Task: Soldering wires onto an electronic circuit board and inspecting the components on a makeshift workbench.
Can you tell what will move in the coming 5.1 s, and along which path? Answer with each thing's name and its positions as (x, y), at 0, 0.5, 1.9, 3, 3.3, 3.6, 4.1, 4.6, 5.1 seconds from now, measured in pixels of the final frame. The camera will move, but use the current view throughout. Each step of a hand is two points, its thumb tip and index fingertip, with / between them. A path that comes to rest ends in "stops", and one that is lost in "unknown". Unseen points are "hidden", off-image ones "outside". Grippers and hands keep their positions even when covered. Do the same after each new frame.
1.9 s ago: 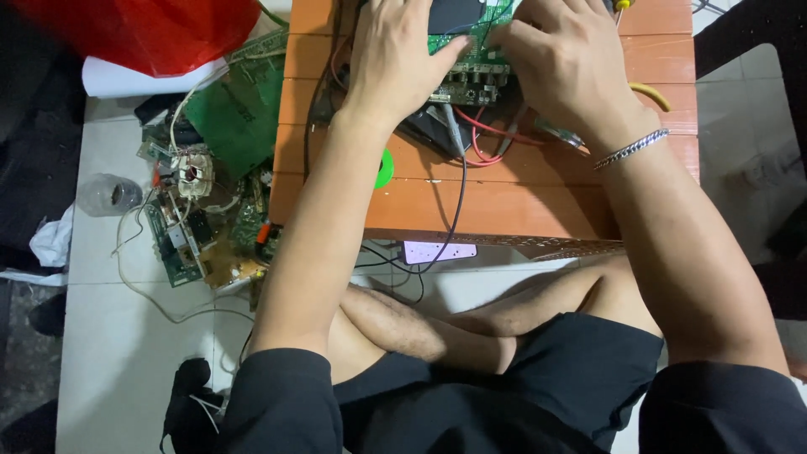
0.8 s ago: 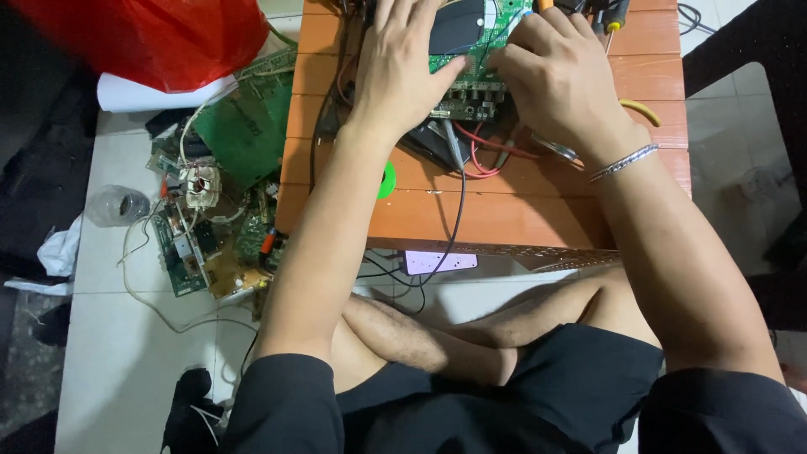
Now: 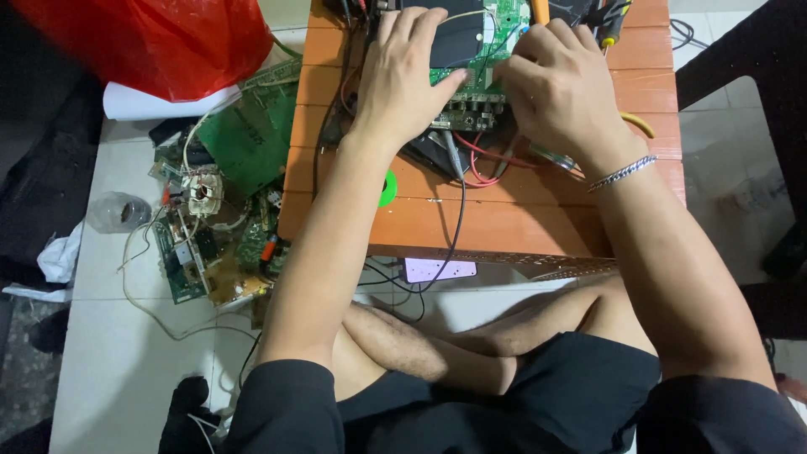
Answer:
green circuit board with yellow transformer: (469, 53) (468, 52) (477, 54) (473, 52) (474, 47) (476, 51) (466, 52) (460, 52) (470, 32)
orange-handled paintbrush: (541, 18) (541, 18) (541, 18) (541, 18) (541, 18) (541, 18) (541, 18) (581, 3) (585, 22)
left hand: (464, 69)/(443, 15) (465, 68)/(443, 14) (465, 72)/(444, 12) (464, 72)/(443, 14) (464, 72)/(441, 14) (463, 72)/(441, 14) (440, 16)/outside (428, 44)/(391, 6) (424, 22)/outside
right hand: (508, 66)/(501, 70) (512, 56)/(502, 62) (540, 43)/(538, 45) (543, 36)/(532, 43) (554, 31)/(538, 42) (539, 39)/(535, 46) (636, 44)/(640, 33) (567, 18)/outside (558, 39)/(569, 28)

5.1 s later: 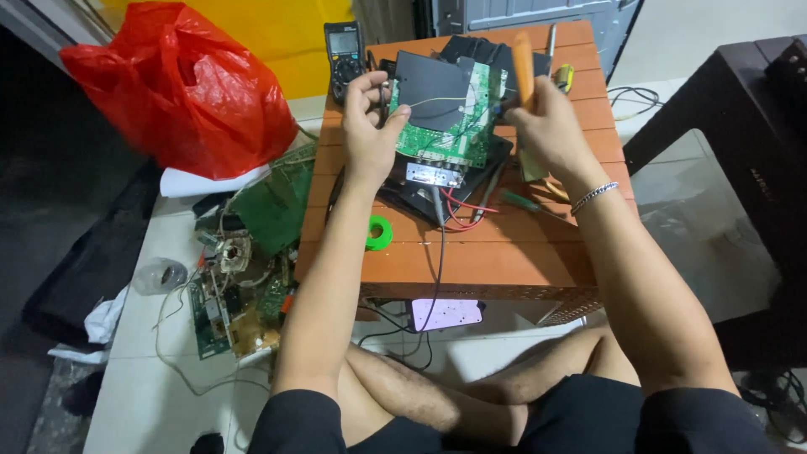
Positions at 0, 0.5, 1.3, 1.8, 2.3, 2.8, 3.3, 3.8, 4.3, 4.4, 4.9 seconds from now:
green circuit board with yellow transformer: (444, 113) (468, 107) (453, 105) (475, 115) (491, 147) (486, 140) (458, 112) (454, 115) stops
orange-handled paintbrush: (527, 101) (536, 100) (537, 87) (558, 86) (584, 69) (566, 73) (567, 81) (520, 103) (533, 110) (515, 106) (514, 110)
left hand: (408, 109)/(385, 77) (418, 114)/(402, 75) (400, 101)/(398, 83) (417, 131)/(419, 85) (433, 155)/(441, 102) (441, 130)/(424, 98) (420, 108)/(404, 89) (419, 109)/(388, 95) stops
right hand: (512, 113)/(519, 105) (521, 95)/(536, 96) (520, 100)/(529, 89) (567, 53)/(539, 68) (538, 92)/(544, 70) (537, 79)/(527, 73) (566, 75)/(560, 64) (512, 99)/(512, 96) (514, 105)/(514, 109) (507, 109)/(505, 110) (506, 108)/(508, 108)

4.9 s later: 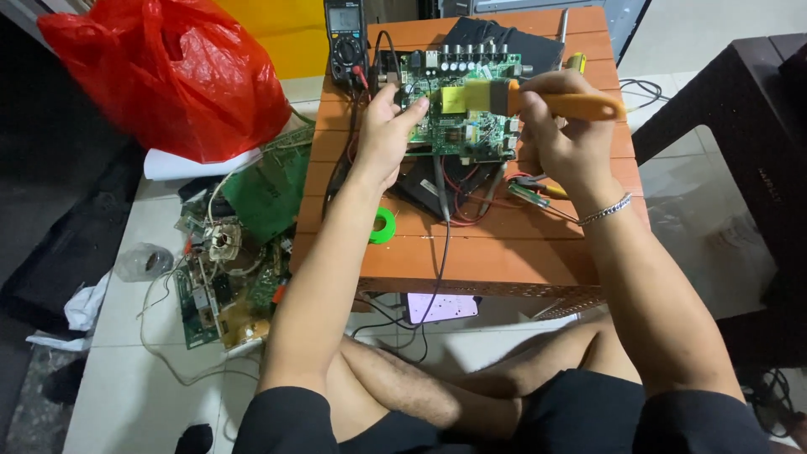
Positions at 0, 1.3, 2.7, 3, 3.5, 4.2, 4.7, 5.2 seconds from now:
green circuit board with yellow transformer: (460, 105) (457, 104) (445, 88) (412, 62) (431, 76) (439, 95) (443, 104) (445, 106)
orange-handled paintbrush: (536, 101) (519, 101) (603, 52) (491, 167) stops
thin gray metal blade: hidden (602, 138) (602, 138) (602, 138) (619, 110) (523, 28) (510, 62) (506, 62)
left hand: (425, 97)/(392, 81) (423, 97)/(390, 81) (400, 83)/(371, 77) (359, 70)/(361, 61) (374, 76)/(356, 62) (407, 88)/(371, 76) (419, 92)/(376, 78) (420, 94)/(378, 80)
right hand: (524, 98)/(525, 98) (509, 104)/(505, 93) (577, 65)/(569, 51) (617, 72)/(610, 36) (603, 118)/(622, 116) (520, 38)/(529, 50) (504, 60)/(504, 39) (503, 64)/(503, 46)

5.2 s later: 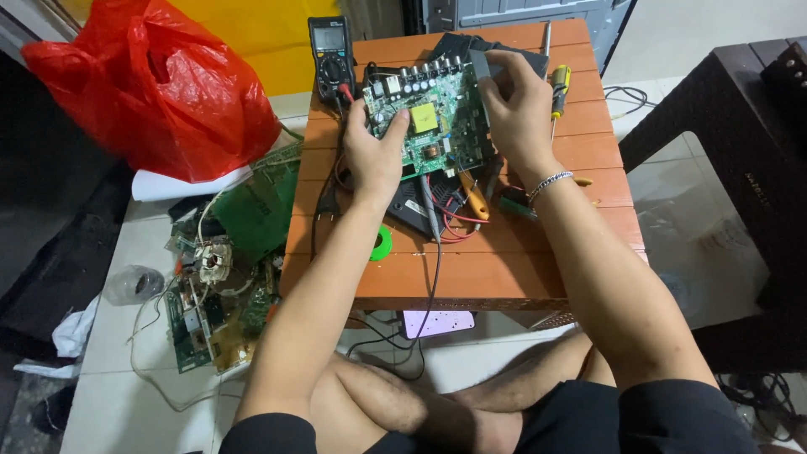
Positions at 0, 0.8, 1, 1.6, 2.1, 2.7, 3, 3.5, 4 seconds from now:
thin gray metal blade: (483, 79) (479, 82) (480, 82) (481, 83) (475, 85) (479, 82) (478, 82) (478, 82) (500, 80)
right hand: (484, 79)/(483, 61) (483, 87)/(482, 71) (484, 88)/(483, 72) (483, 87)/(481, 71) (482, 88)/(479, 72) (483, 86)/(483, 72) (482, 86)/(482, 71) (481, 86)/(482, 72) (504, 82)/(507, 78)

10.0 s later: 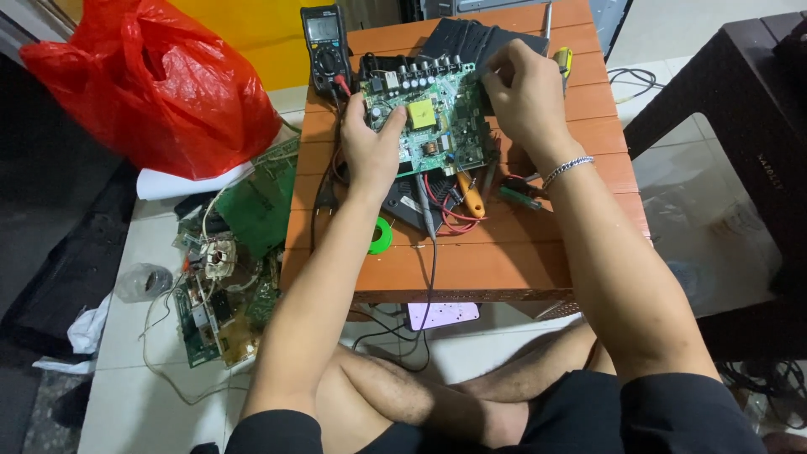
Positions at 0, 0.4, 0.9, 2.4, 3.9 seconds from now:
green circuit board with yellow transformer: (426, 117) (427, 116) (427, 117) (425, 105) (428, 101)
thin gray metal blade: (483, 74) (485, 75) (486, 75) (496, 53) (498, 49)
left hand: (400, 107)/(360, 90) (399, 106)/(359, 90) (400, 106)/(359, 88) (397, 99)/(361, 81) (401, 104)/(382, 94)
right hand: (495, 72)/(494, 71) (494, 72)/(493, 71) (497, 73)/(487, 72) (500, 51)/(500, 48) (498, 46)/(501, 49)

